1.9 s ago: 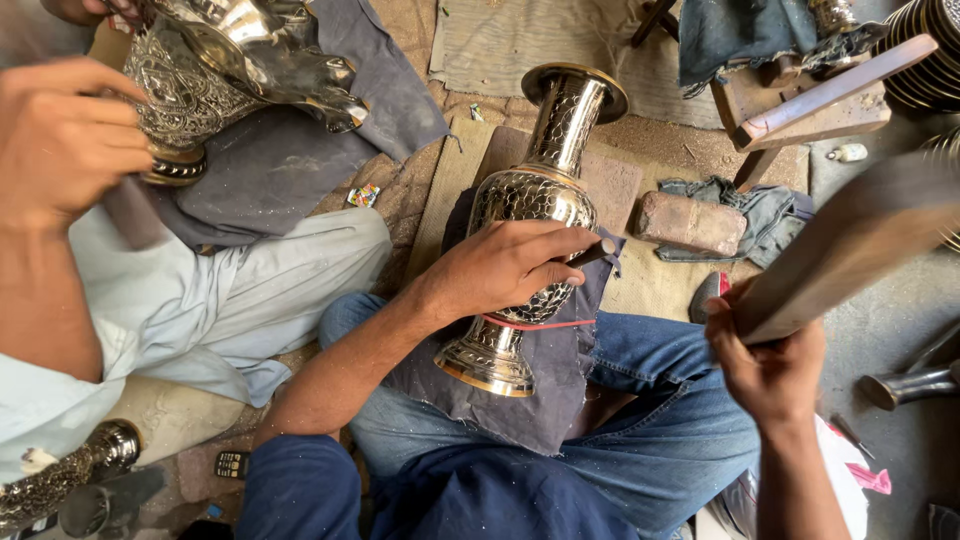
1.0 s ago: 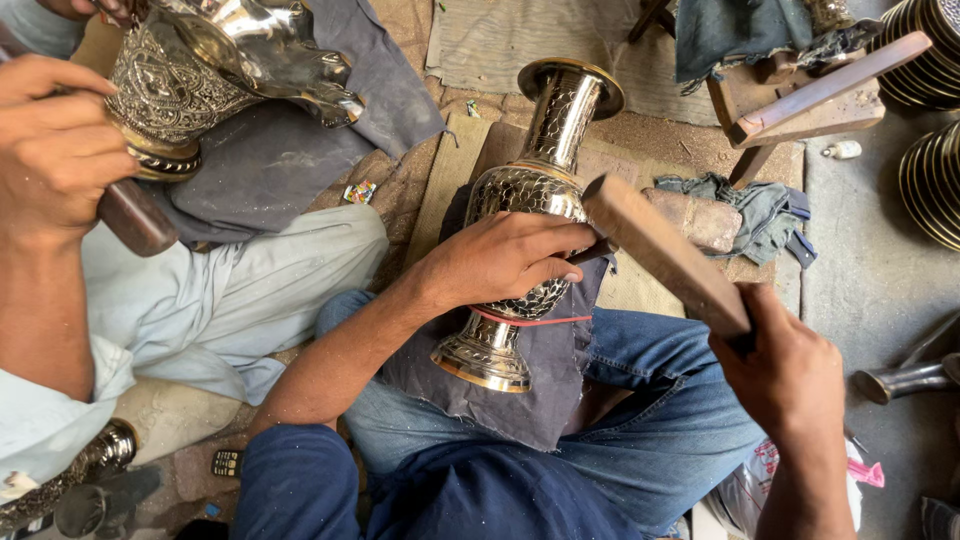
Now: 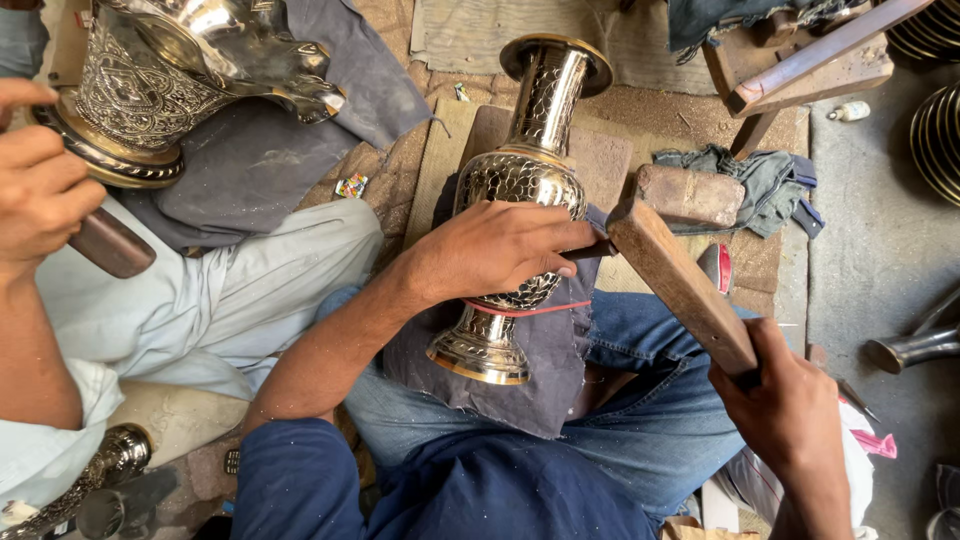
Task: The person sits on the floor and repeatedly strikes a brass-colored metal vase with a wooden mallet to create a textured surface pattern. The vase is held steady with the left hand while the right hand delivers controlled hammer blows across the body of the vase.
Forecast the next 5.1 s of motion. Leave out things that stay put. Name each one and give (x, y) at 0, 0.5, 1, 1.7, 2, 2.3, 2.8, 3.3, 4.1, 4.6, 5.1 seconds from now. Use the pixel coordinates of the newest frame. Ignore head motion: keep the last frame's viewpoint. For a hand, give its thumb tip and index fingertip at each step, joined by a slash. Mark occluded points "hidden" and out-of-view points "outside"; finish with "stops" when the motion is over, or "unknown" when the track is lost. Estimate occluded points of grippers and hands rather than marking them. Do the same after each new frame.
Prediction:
flat wooden mallet stick: (686, 293) (736, 241) (831, 216) (708, 185) (686, 236) (739, 183) (815, 137) (630, 213) (638, 236) (785, 154) (643, 181)
small metal punch: (588, 251) (527, 235) (532, 240) (539, 235) (536, 244) (546, 234) (535, 231) (539, 238) stops
left hand: (574, 273)/(591, 238) (535, 254)/(540, 222) (545, 259)/(536, 230) (545, 260)/(546, 222) (549, 261)/(547, 227) (550, 259)/(553, 222) (547, 254)/(545, 216) (552, 255)/(547, 223) (547, 258)/(543, 238) (548, 263)/(544, 226) (545, 260)/(548, 221)
right hand: (715, 363)/(745, 336) (715, 320)/(751, 305) (726, 235)/(747, 192) (754, 279)/(794, 240) (775, 277)/(789, 231) (780, 275)/(804, 217) (757, 241)/(819, 204) (709, 278)/(724, 225) (693, 293)/(685, 219) (705, 257)/(736, 195) (694, 275)/(715, 194)

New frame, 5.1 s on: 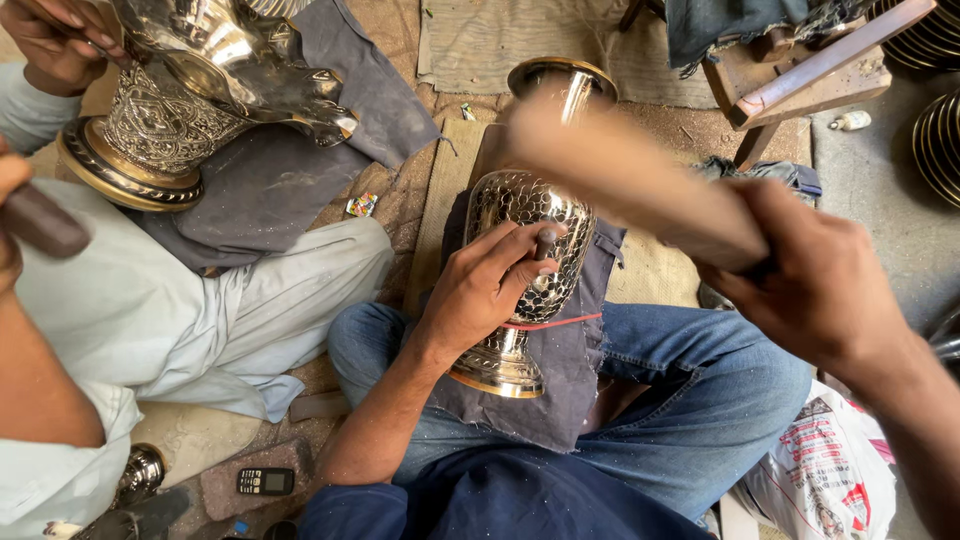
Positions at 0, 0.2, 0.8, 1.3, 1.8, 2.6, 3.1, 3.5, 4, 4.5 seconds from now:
flat wooden mallet stick: (645, 187) (615, 231) (648, 207) (642, 241) (640, 234) (845, 188) (717, 217) (654, 268) (677, 235) (590, 186)
small metal punch: (545, 246) (539, 252) (549, 249) (548, 259) (552, 256) (564, 252) (568, 257) (571, 268) (511, 283) (509, 278)
left hand: (550, 268)/(552, 230) (551, 260)/(547, 244) (553, 269)/(557, 231) (555, 271)/(554, 246) (561, 271)/(558, 236) (561, 279)/(568, 236) (559, 285)/(570, 245) (562, 287)/(576, 250) (538, 285)/(531, 272) (532, 289)/(526, 266)
right hand: (700, 279)/(717, 199) (693, 289)/(679, 219) (716, 265)/(729, 200) (705, 292)/(719, 243) (708, 293)/(718, 234) (709, 274)/(741, 239) (699, 286)/(738, 247) (710, 336)/(727, 288) (762, 305)/(765, 249) (660, 281)/(701, 218)

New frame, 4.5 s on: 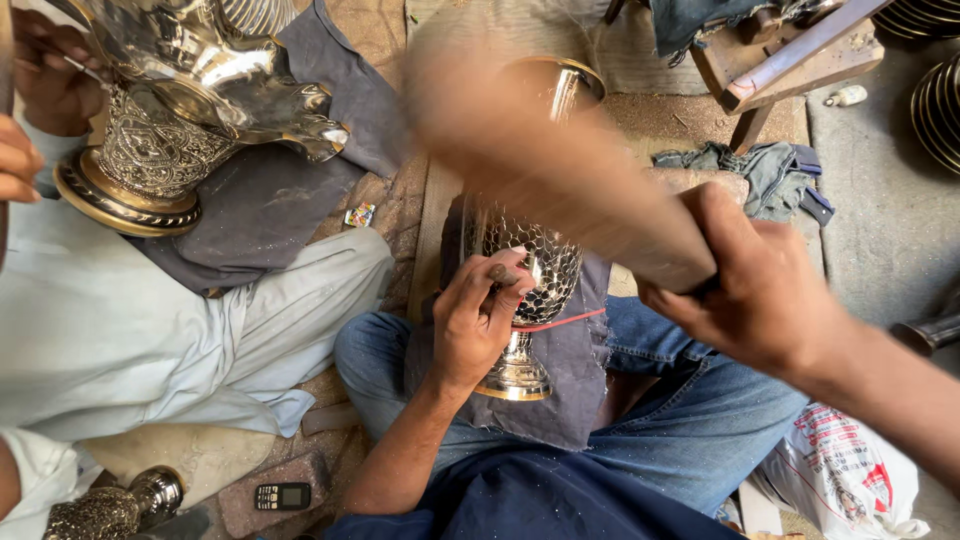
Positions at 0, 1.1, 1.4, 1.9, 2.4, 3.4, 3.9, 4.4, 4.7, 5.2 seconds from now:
flat wooden mallet stick: (570, 180) (627, 287) (662, 304) (690, 309) (749, 287) (791, 334) (671, 190) (605, 199) (606, 195) (596, 195)
small metal punch: (498, 278) hidden hidden (540, 282) (550, 273) (501, 217) (535, 228) stops
left hand: (522, 286)/(515, 264) (527, 287)/(521, 265) (531, 289)/(525, 264) (543, 285)/(552, 248) (551, 293)/(560, 251) (522, 242)/(515, 209) (545, 253)/(536, 204) (545, 260)/(538, 222) (543, 258)/(539, 213) (547, 255)/(538, 228)
right hand: (646, 270)/(681, 204) (718, 340)/(727, 284) (769, 354)/(773, 304) (792, 347)/(804, 321) (730, 334)/(752, 282) (640, 349)/(657, 315) (753, 267)/(770, 185) (708, 244)/(726, 171) (709, 256)/(712, 197) (689, 247)/(710, 197)

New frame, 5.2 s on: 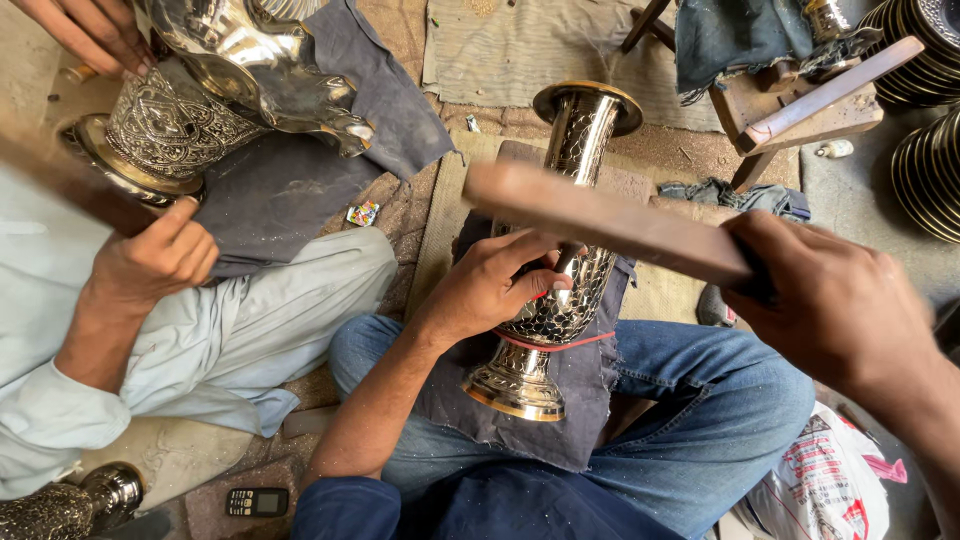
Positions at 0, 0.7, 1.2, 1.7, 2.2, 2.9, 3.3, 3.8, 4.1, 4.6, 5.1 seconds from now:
flat wooden mallet stick: (622, 228) (614, 234) (667, 173) (713, 194) (757, 189) (709, 187) (861, 273) (696, 283) (729, 285) (703, 308) (749, 197)
small metal punch: (564, 260) (565, 261) (572, 257) (580, 260) (584, 265) (553, 250) (568, 257) (568, 260) (574, 263) (576, 274) (560, 252)
left hand: (570, 281)/(563, 254) (566, 283)/(567, 253) (565, 287)/(577, 241) (564, 291)/(584, 243) (567, 295)/(587, 252) (558, 278)/(566, 241) (560, 288)/(578, 247) (564, 286)/(584, 251) (564, 289)/(589, 253) (562, 293)/(577, 263) (554, 282)/(574, 243)
right hand: (709, 290)/(734, 245) (708, 286)/(727, 232) (698, 289)/(715, 255) (701, 299)/(713, 278) (696, 289)/(726, 268) (747, 304)/(784, 259) (734, 300)/(781, 252) (776, 346)/(813, 312) (793, 369)/(819, 333) (796, 394)/(815, 359) (777, 310)/(821, 263)

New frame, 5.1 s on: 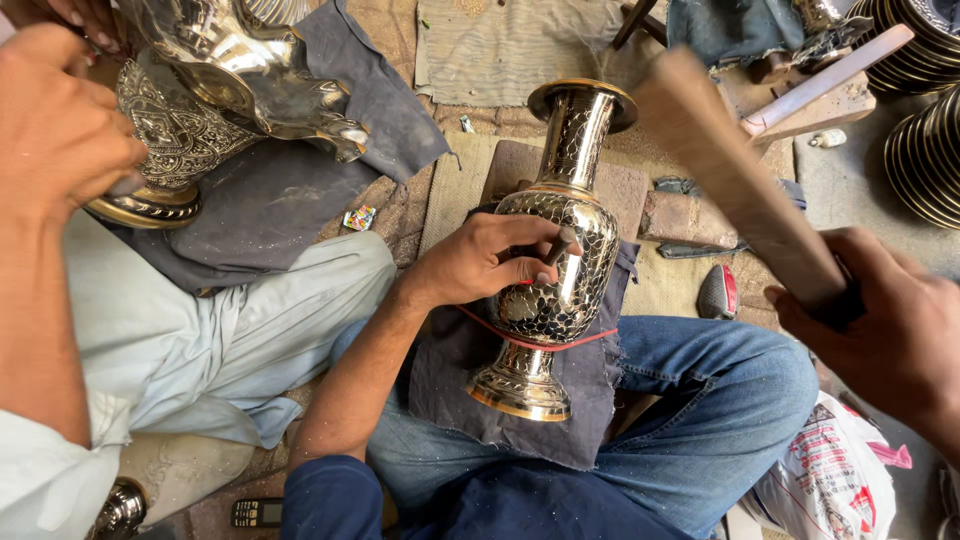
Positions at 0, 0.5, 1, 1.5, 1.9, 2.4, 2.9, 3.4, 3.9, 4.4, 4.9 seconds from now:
flat wooden mallet stick: (746, 187) (642, 234) (636, 222) (629, 214) (646, 171) (617, 213) (631, 232) (677, 261) (728, 225) (673, 211) (696, 200)
small metal punch: (558, 247) (549, 250) (551, 249) (552, 248) (552, 248) (552, 247) (549, 254) (558, 258) (535, 234) (535, 229) (540, 238)
left hand: (553, 277)/(572, 238) (549, 276)/(567, 249) (551, 279)/(565, 250) (549, 274)/(567, 242) (545, 277)/(564, 231) (548, 276)/(566, 247) (550, 273)/(570, 253) (549, 282)/(565, 262) (543, 266)/(551, 239) (542, 261)/(556, 230) (535, 263)/(546, 213)
right hand: (776, 300)/(818, 251) (725, 305)/(746, 257) (719, 293)/(730, 241) (702, 296)/(727, 236) (690, 277)/(716, 226) (704, 281)/(714, 229) (724, 298)/(742, 241) (769, 361)/(785, 306) (800, 270)/(834, 215) (794, 288)/(810, 249) (786, 308)/(808, 257)

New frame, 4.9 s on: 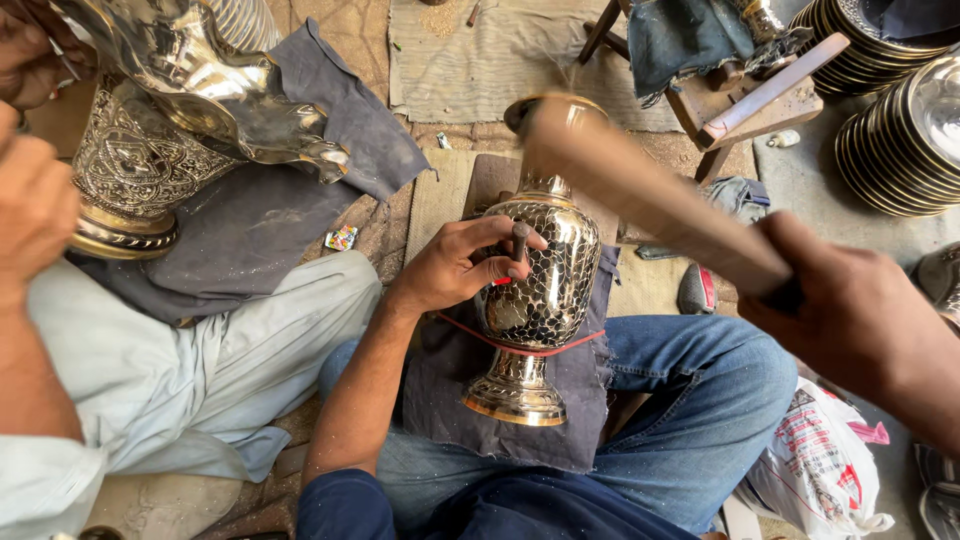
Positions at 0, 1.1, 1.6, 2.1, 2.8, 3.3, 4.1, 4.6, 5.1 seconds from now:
flat wooden mallet stick: (660, 202) (583, 215) (620, 189) (670, 188) (589, 217) (632, 260) (628, 271) (609, 278) (633, 279)
small metal punch: (519, 245) (521, 249) (532, 255) (484, 243) (503, 288) hidden hidden hidden (527, 297)
left hand: (516, 269)/(523, 221) (518, 270)/(536, 234) (527, 279)/(549, 258) (513, 271)/(522, 255) (532, 293)/(521, 285) (529, 296)/(520, 277) (531, 300)/(524, 276) (536, 302)/(536, 282) (542, 306)/(540, 278)
right hand: (749, 298)/(764, 249) (675, 278)/(693, 239) (687, 287)/(709, 245) (709, 288)/(741, 244) (692, 253)/(683, 191) (662, 257)/(658, 230) (671, 282)/(697, 255) (711, 306)/(723, 274) (730, 318)/(741, 286)

